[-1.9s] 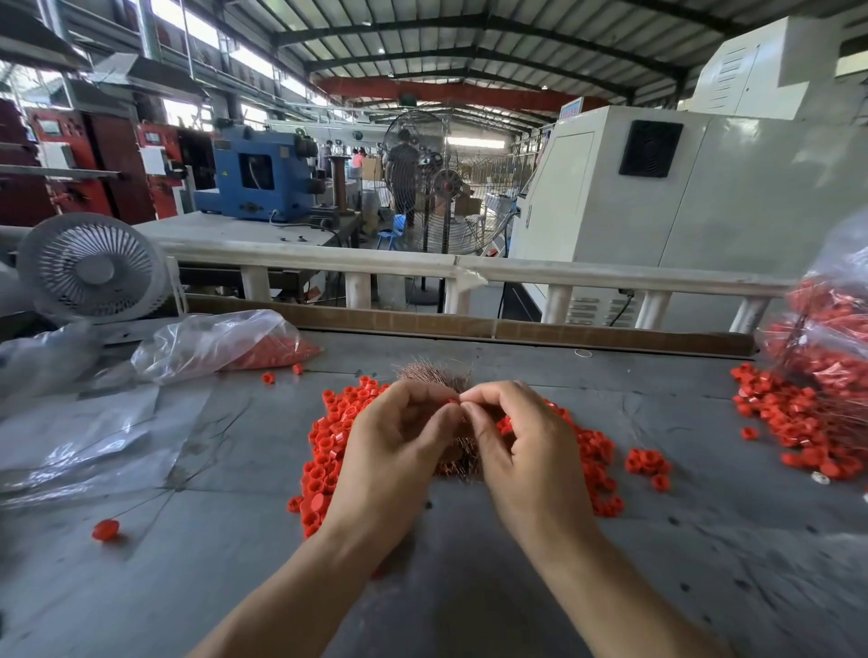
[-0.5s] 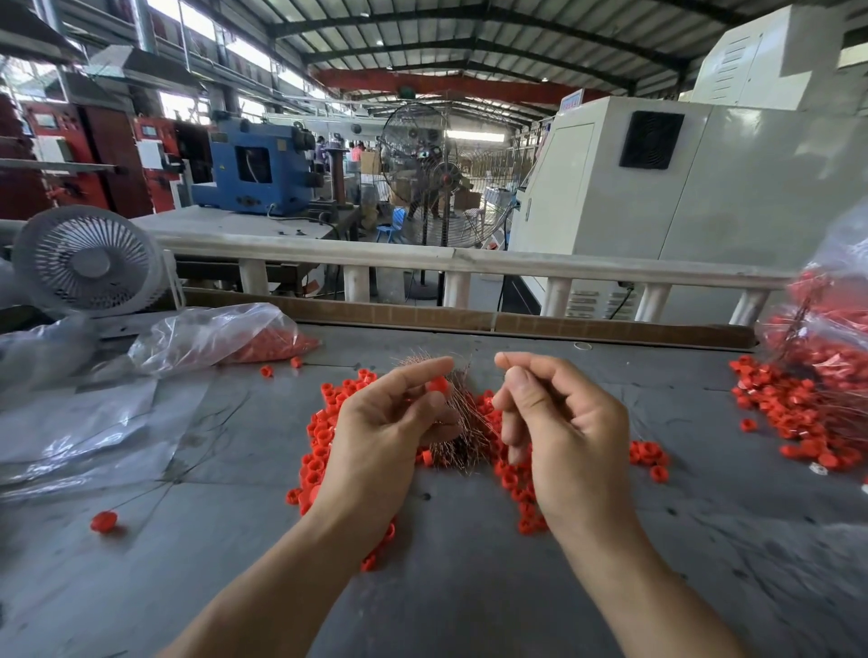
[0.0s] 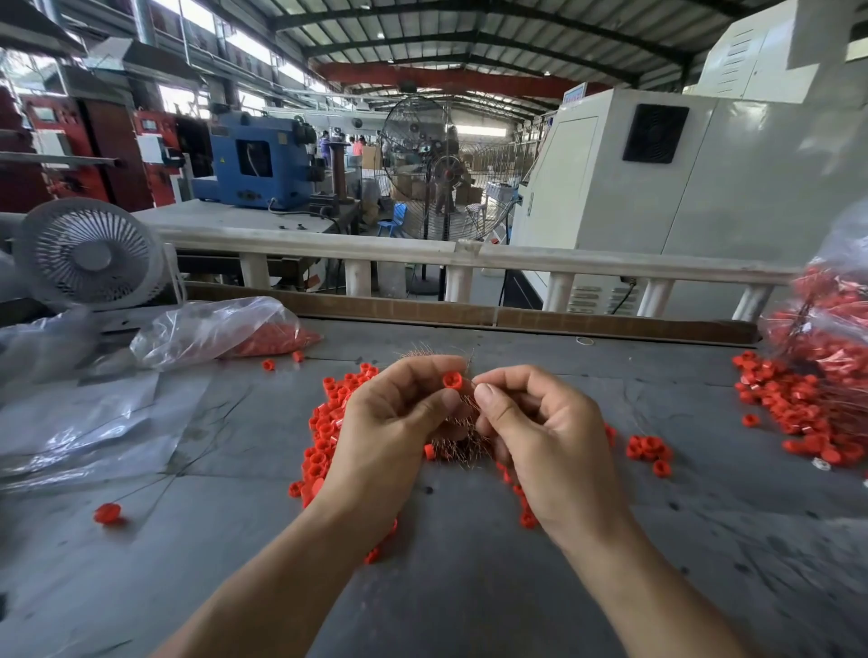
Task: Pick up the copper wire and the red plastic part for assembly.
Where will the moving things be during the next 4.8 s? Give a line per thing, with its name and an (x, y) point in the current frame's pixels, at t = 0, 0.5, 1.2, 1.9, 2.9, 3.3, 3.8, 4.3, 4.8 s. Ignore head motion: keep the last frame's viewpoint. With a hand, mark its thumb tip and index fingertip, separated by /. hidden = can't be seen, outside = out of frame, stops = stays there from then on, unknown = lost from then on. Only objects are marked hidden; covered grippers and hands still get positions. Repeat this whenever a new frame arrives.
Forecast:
red plastic cap: (453, 381) (460, 383) (467, 384) (467, 381) (446, 373) (447, 374) (450, 376) (454, 378) (473, 394)
small red plastic insert: hidden hidden hidden hidden hidden hidden hidden (517, 472) (488, 392)
left hand: (455, 398)/(465, 370) (459, 398)/(472, 369) (459, 397)/(467, 374) (464, 384)/(468, 376) (439, 376)/(445, 371) (441, 376)/(447, 373) (445, 378)/(451, 372) (447, 380)/(453, 375) (466, 394)/(467, 389)
right hand: (482, 386)/(475, 388) (478, 389)/(475, 401) (481, 393)/(477, 403) (504, 390)/(478, 393) (537, 430)/(535, 430) (522, 485)/(524, 477) (494, 474)/(519, 477) (513, 470)/(529, 480) (490, 394)/(497, 393)

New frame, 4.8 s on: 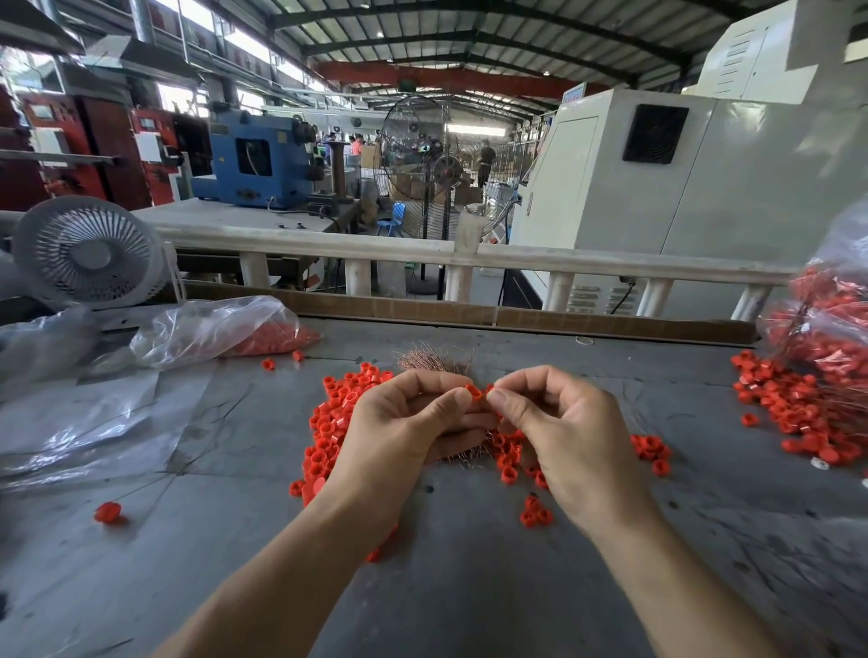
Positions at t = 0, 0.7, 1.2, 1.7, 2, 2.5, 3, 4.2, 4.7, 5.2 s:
red plastic cap: (473, 393) (476, 391) (475, 389) (475, 392) (482, 397) (486, 397) (474, 392) (471, 419) (467, 429) (463, 432)
thin copper wire: hidden hidden hidden hidden hidden hidden (459, 414) (446, 403) (441, 405) (438, 405)
small red plastic insert: (488, 391) (485, 389) (479, 389) (479, 394) (485, 397) (488, 397) (476, 392) (471, 419) (467, 429) (463, 432)
left hand: (467, 393)/(468, 388) (473, 397)/(478, 388) (472, 394)/(478, 386) (468, 398)/(475, 394) (473, 399)/(483, 399) (469, 392)/(486, 406) (460, 392)/(469, 396) (427, 377)/(442, 396) (414, 377)/(425, 381) (409, 378)/(424, 381)
right hand: (490, 393)/(497, 392) (487, 395)/(486, 388) (487, 396)/(482, 391) (472, 412)/(476, 393) (485, 406)/(488, 396) (490, 395)/(491, 400) (469, 410)/(471, 382) (463, 434)/(456, 417) (462, 443)/(458, 425) (457, 445)/(457, 429)

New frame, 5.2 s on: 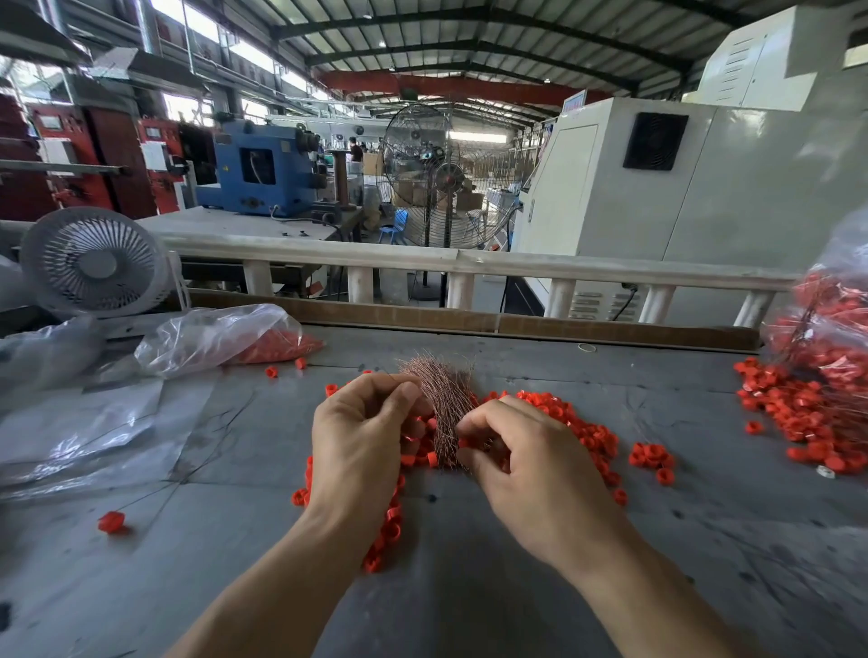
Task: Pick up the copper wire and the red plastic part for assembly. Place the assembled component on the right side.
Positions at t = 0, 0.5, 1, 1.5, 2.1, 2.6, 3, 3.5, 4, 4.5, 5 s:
red plastic cap: (465, 441) (467, 442) (581, 394) hidden hidden hidden hidden hidden hidden hidden hidden
small red plastic insert: (465, 441) (467, 442) (581, 394) hidden hidden hidden hidden hidden hidden hidden hidden
thin copper wire: hidden hidden hidden hidden hidden hidden hidden (466, 447) (484, 413) (535, 380) (597, 353)
left hand: (412, 386)/(427, 390) (403, 373)/(428, 386) (419, 390)/(438, 388) (432, 402)/(454, 397) (429, 409)/(447, 407) (436, 416)/(449, 415) (452, 440)/(469, 437) (461, 467)/(480, 464) (477, 448)/(489, 457) (461, 432)/(476, 439) (442, 399)/(444, 411)
right hand: (460, 453)/(460, 438) (460, 455)/(461, 438) (575, 394)/(579, 389) (658, 453)/(672, 459) (531, 452)/(534, 454) (480, 475)/(496, 468) (482, 460)/(486, 459) (470, 451)/(478, 458) (495, 398)/(501, 405) (582, 359)/(583, 368) (610, 362)/(612, 352)

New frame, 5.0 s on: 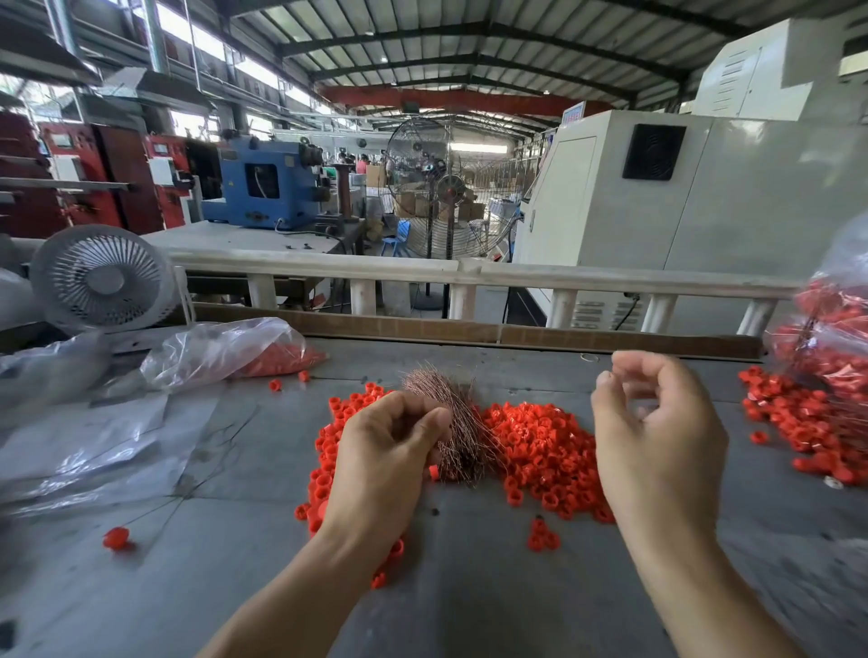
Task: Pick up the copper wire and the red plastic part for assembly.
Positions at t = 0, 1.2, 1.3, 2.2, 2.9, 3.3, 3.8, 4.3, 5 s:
thin copper wire: (597, 365) (550, 407) (546, 408) (531, 412) (493, 425) (494, 426) (491, 426) (487, 424) (484, 425)
red plastic cap: hidden hidden hidden hidden (487, 429) (487, 426) (486, 422) (474, 418) (471, 416)
left hand: (443, 413)/(445, 425) (520, 491)/(523, 473) (526, 495)/(526, 474) (517, 480)/(520, 471) (488, 437)/(484, 429) (496, 439)/(492, 418) (492, 439)/(495, 414) (477, 437)/(475, 410) (471, 433)/(475, 406)
right hand: (610, 374)/(612, 364) (563, 397)/(556, 412) (559, 400)/(552, 415) (541, 407)/(535, 422) (498, 424)/(495, 437) (499, 418)/(490, 427) (494, 417)/(492, 428) (493, 414)/(489, 428) (496, 421)/(482, 427)

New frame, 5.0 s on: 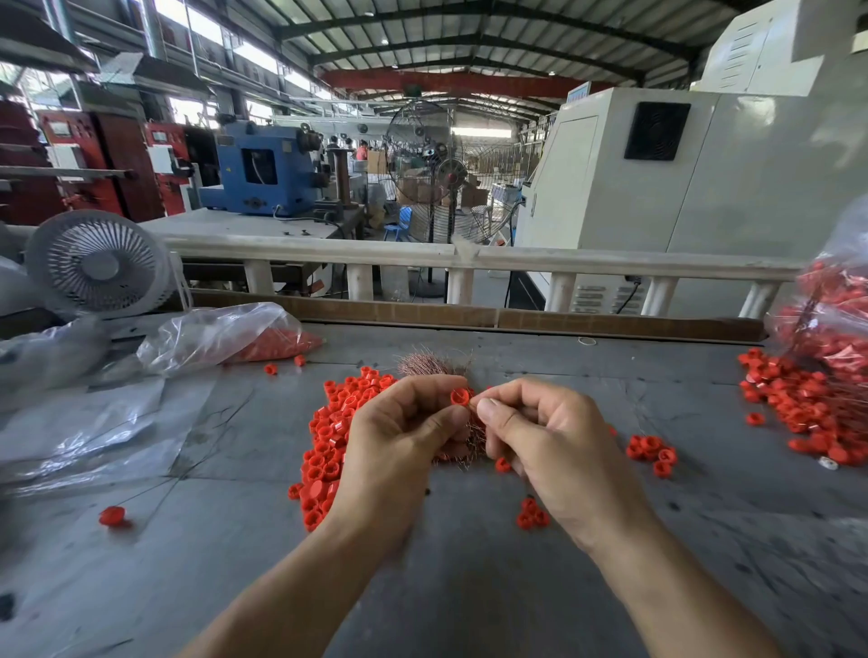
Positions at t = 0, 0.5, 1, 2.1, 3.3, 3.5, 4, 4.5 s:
red plastic cap: (461, 396) (466, 399) (470, 402) (461, 394) (464, 406) (468, 409) stops
small red plastic insert: hidden hidden hidden hidden hidden hidden (547, 483) (535, 407)
left hand: (461, 413)/(465, 386) (467, 417)/(472, 386) (460, 409)/(472, 388) (453, 397)/(468, 389) (459, 406)/(472, 402) stops
right hand: (484, 401)/(471, 407) (478, 403)/(475, 412) (490, 397)/(483, 407) (492, 407)/(475, 402) (551, 494)/(553, 482) (551, 496)/(550, 483) (546, 479)/(557, 492) (532, 411)/(533, 424)

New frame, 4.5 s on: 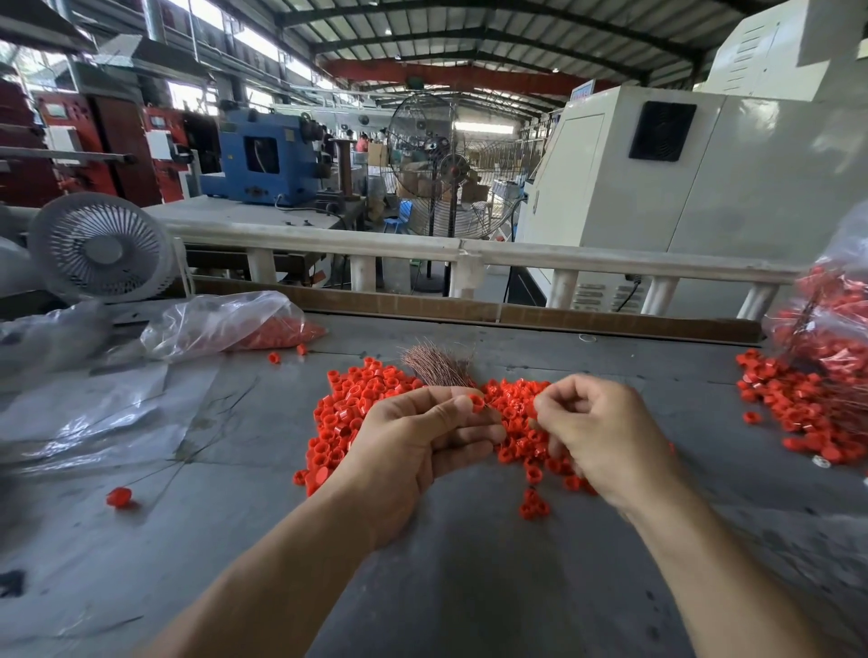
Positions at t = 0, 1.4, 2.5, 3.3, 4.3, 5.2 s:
small red plastic insert: (538, 400) (489, 390) (480, 392) (486, 395) (483, 395) (473, 406)
left hand: (471, 400)/(480, 397) (472, 392)/(490, 384) (475, 395)/(484, 389) (472, 396)/(487, 396) (466, 394)/(479, 391) (459, 394)/(457, 387)
right hand: (535, 404)/(536, 417) (496, 393)/(490, 388) (489, 400)/(482, 397) (493, 399)/(497, 397) (473, 408)/(474, 387) (466, 412)/(463, 406)

